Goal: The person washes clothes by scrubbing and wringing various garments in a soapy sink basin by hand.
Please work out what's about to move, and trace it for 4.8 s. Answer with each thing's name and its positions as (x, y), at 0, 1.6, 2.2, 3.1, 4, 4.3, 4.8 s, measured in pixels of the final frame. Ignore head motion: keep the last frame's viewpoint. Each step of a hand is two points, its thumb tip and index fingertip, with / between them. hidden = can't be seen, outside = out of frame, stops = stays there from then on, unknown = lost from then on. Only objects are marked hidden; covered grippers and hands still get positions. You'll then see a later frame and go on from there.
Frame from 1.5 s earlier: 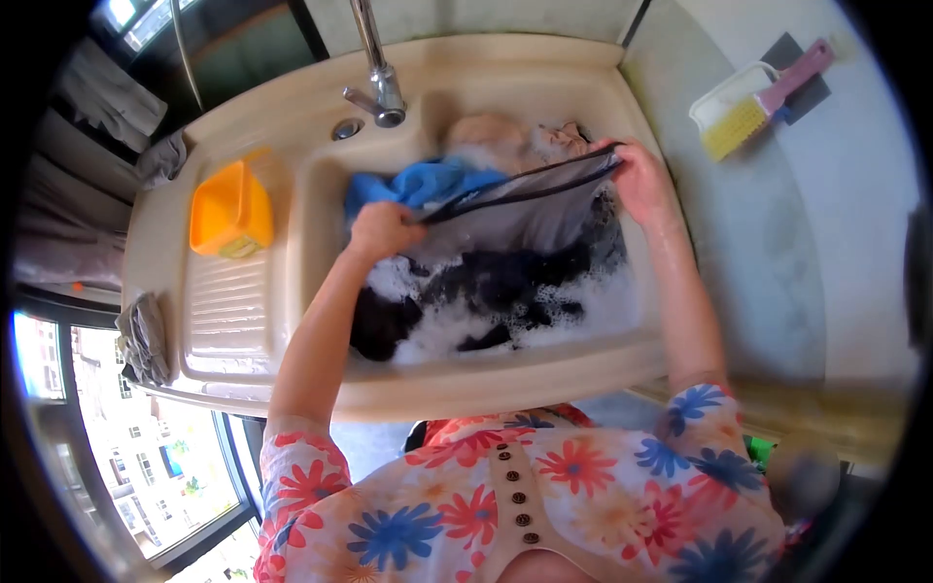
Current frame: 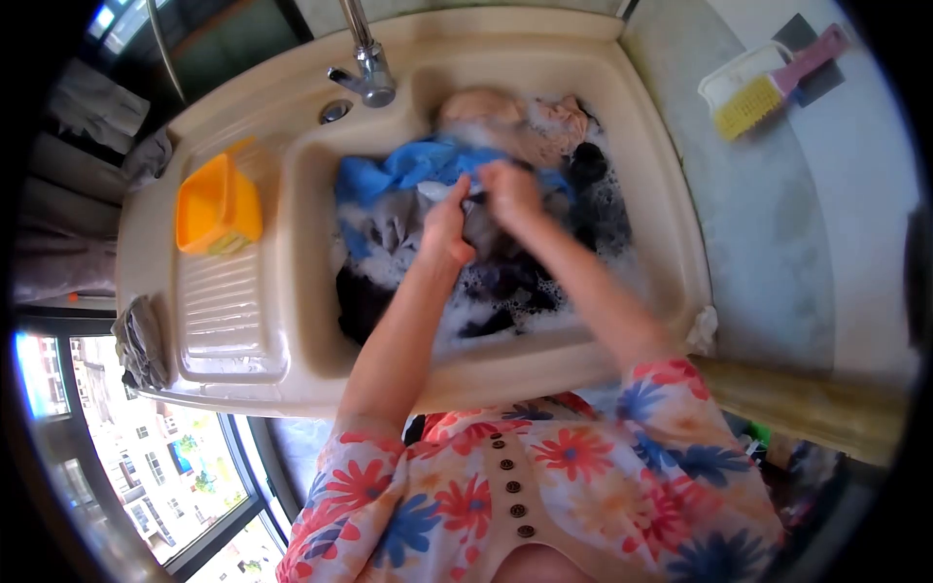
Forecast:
gray garment with black trim: (474, 223) hidden (407, 240) (503, 194) (429, 231) (449, 233) (495, 230)

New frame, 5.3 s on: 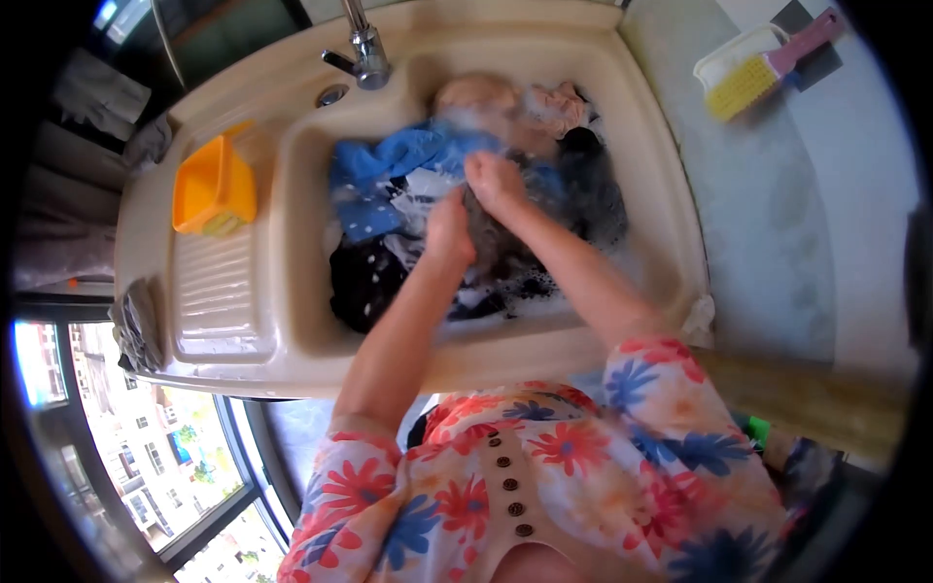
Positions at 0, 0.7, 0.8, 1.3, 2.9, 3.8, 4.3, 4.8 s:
gray garment with black trim: (488, 236) (491, 227) (504, 223) (462, 205) (476, 210) (495, 226) (471, 207) (493, 236)
left hand: (453, 188)/(469, 184) (459, 194)/(456, 196) (471, 210)/(459, 196) (410, 193)/(416, 159) (461, 192)/(476, 193) (472, 195)/(481, 197) (439, 204)/(456, 198) (477, 221)/(470, 201)
right hand: (458, 173)/(464, 180) (506, 158)/(512, 165) (489, 163)/(497, 171) (523, 223)/(524, 211) (440, 236)/(443, 224) (524, 205)/(517, 197) (436, 216)/(448, 208) (520, 224)/(527, 209)

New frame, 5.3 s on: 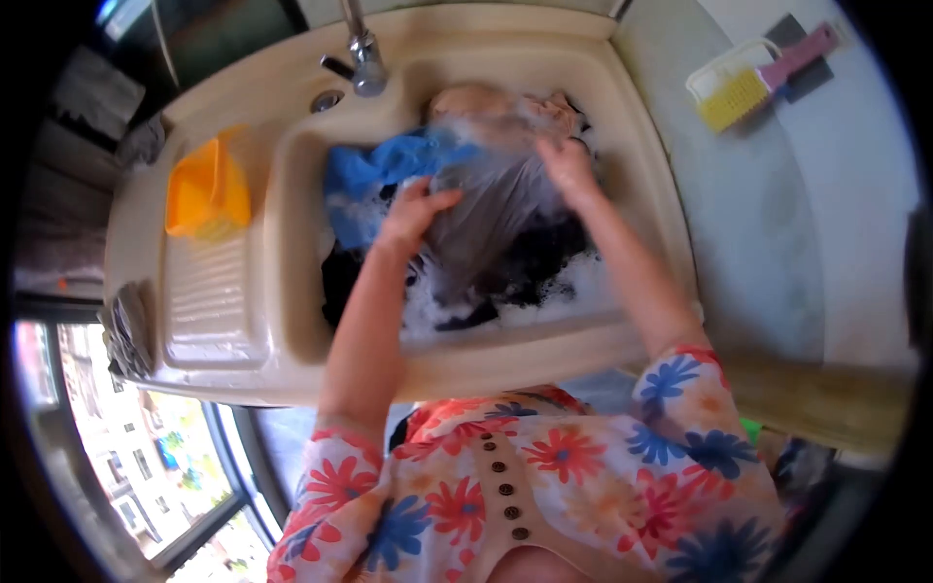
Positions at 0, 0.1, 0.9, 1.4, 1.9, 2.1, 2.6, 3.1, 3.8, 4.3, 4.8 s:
gray garment with black trim: (488, 211) (504, 191) (450, 167) (411, 208) (398, 234) (396, 225) (460, 173) (442, 199) (526, 216) (498, 217) (478, 258)
left hand: (456, 196)/(456, 190) (438, 218)/(432, 202) (428, 225)/(438, 202) (361, 231)/(350, 216) (363, 235)/(363, 231) (355, 230)/(355, 225) (372, 217)/(356, 202) (369, 260)/(370, 246) (480, 236)/(478, 202) (454, 181)/(463, 172) (450, 189)/(464, 188)
right hand: (534, 141)/(544, 145) (568, 95)/(566, 106) (570, 105)/(567, 100) (399, 133)/(393, 129) (160, 254)/(191, 223) (155, 232)/(181, 209) (431, 193)/(424, 192) (478, 176)/(472, 161) (554, 166)/(552, 170) (528, 180)/(518, 166) (465, 181)/(469, 192)

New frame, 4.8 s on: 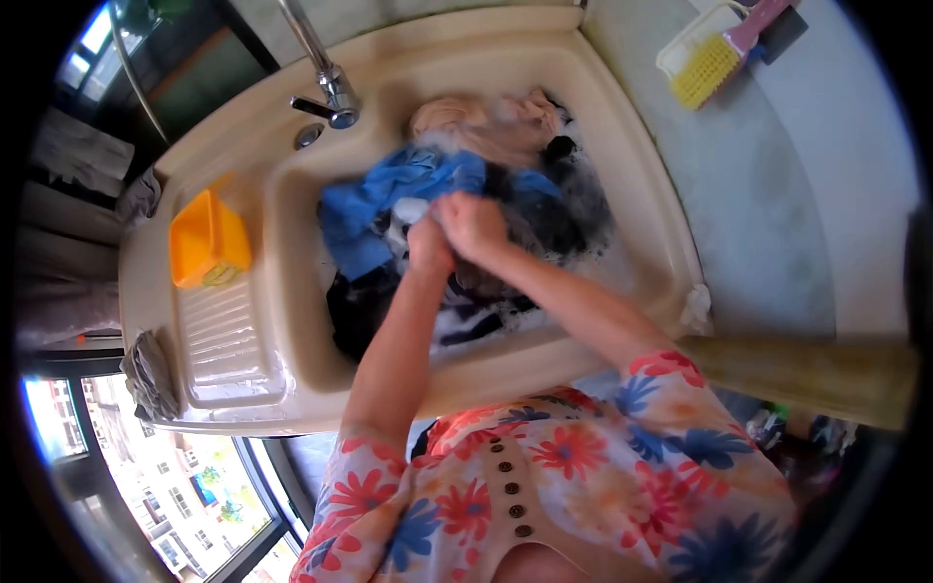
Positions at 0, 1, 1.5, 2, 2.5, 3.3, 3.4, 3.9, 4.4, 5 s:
gray garment with black trim: (474, 270) (486, 226) (473, 247) (490, 248) (510, 202) (484, 253) (477, 275) (474, 242) (492, 144) (473, 253)
left hand: (438, 205)/(453, 202) (427, 190)/(431, 183) (438, 199)/(453, 198) (420, 181)/(473, 190) (468, 231)/(462, 219) (448, 201)/(462, 194) (442, 199)/(458, 193) (444, 194)/(455, 197) (473, 24)/(481, 27) (439, 269)/(423, 235)
right hand: (448, 197)/(454, 207) (532, 222)/(515, 204) (443, 194)/(451, 194) (487, 223)/(456, 191) (536, 124)/(531, 111) (434, 185)/(444, 191) (418, 207)/(428, 207) (459, 187)/(464, 190) (510, 179)/(467, 165) (532, 235)/(514, 217)

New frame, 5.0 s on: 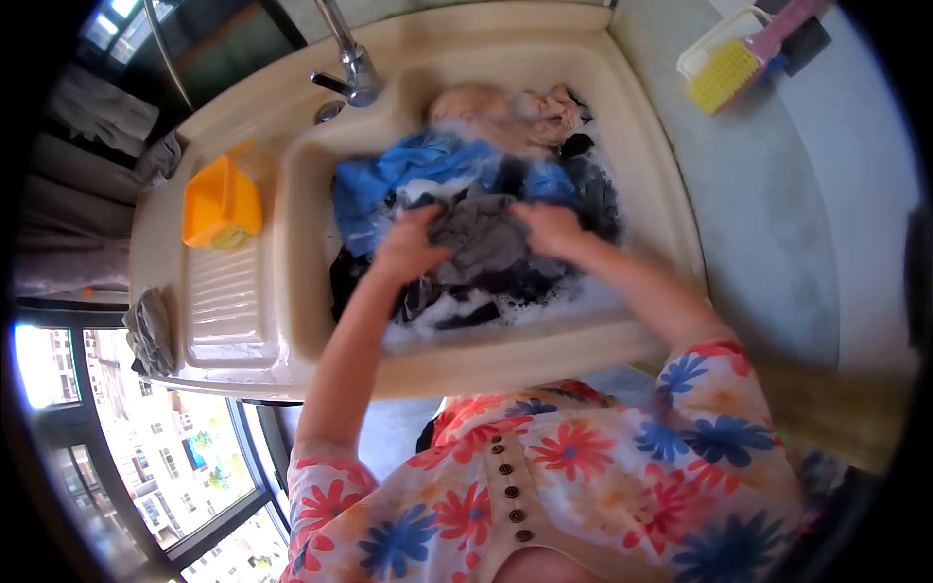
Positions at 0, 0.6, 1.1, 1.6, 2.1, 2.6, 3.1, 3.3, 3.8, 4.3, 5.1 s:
gray garment with black trim: (478, 240) (467, 276) (505, 237) (508, 220) (499, 230) (453, 254) (495, 244) (484, 264) (527, 250) stops
left hand: (442, 252)/(430, 217) (481, 221)/(488, 212) (468, 205)/(470, 213) (509, 223)/(505, 189) (462, 220)/(468, 218) (458, 204)/(472, 201) (507, 257)/(510, 245) (518, 257)/(520, 246) (504, 255)/(508, 243) (502, 262)/(508, 252) (493, 242)/(500, 237)
right hand: (540, 229)/(524, 209) (451, 227)/(452, 211) (535, 192)/(542, 191) (520, 213)/(498, 194) (541, 229)/(548, 226) (434, 245)/(438, 229) (497, 196)/(510, 177) (439, 177)/(446, 171) (569, 212)/(570, 210) (500, 200)/(501, 189) (566, 254)/(559, 238)

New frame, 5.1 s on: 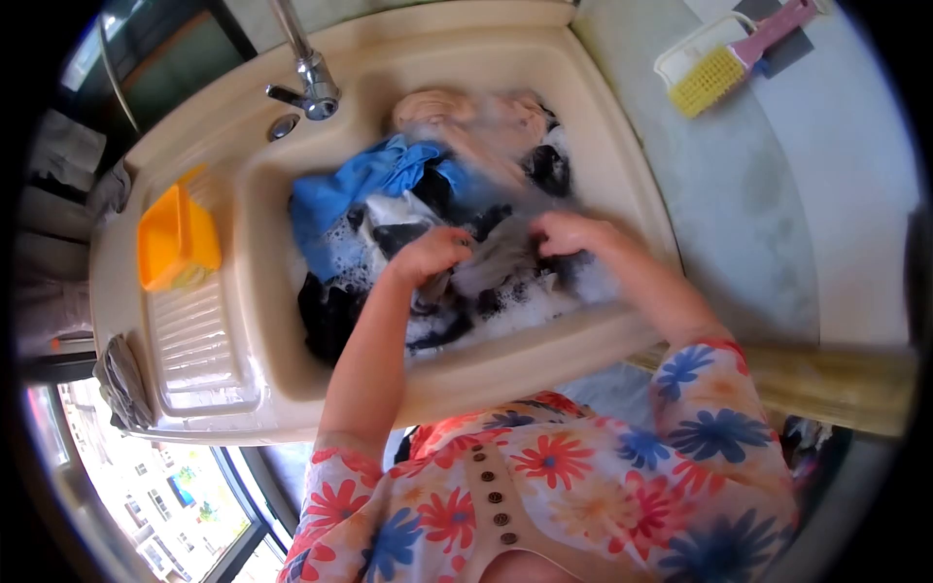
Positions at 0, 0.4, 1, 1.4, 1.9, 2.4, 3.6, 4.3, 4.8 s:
gray garment with black trim: (496, 255) (483, 220) (447, 267) (485, 234) (466, 257) (484, 222) (473, 249) (470, 238) (479, 223)
left hand: (468, 255)/(473, 248) (433, 210)/(436, 207) (434, 216)/(446, 215) (469, 233)/(453, 211) (430, 215)/(445, 210) (452, 219)/(458, 213) (449, 201)/(463, 200) (455, 208)/(460, 207) (448, 207)/(443, 198)
right hand: (541, 258)/(531, 242) (525, 198)/(525, 186) (429, 230)/(429, 216) (513, 205)/(521, 191) (445, 197)/(453, 201) (520, 211)/(519, 196) (477, 220)/(484, 201) (521, 213)/(516, 193) (523, 194)/(526, 180)

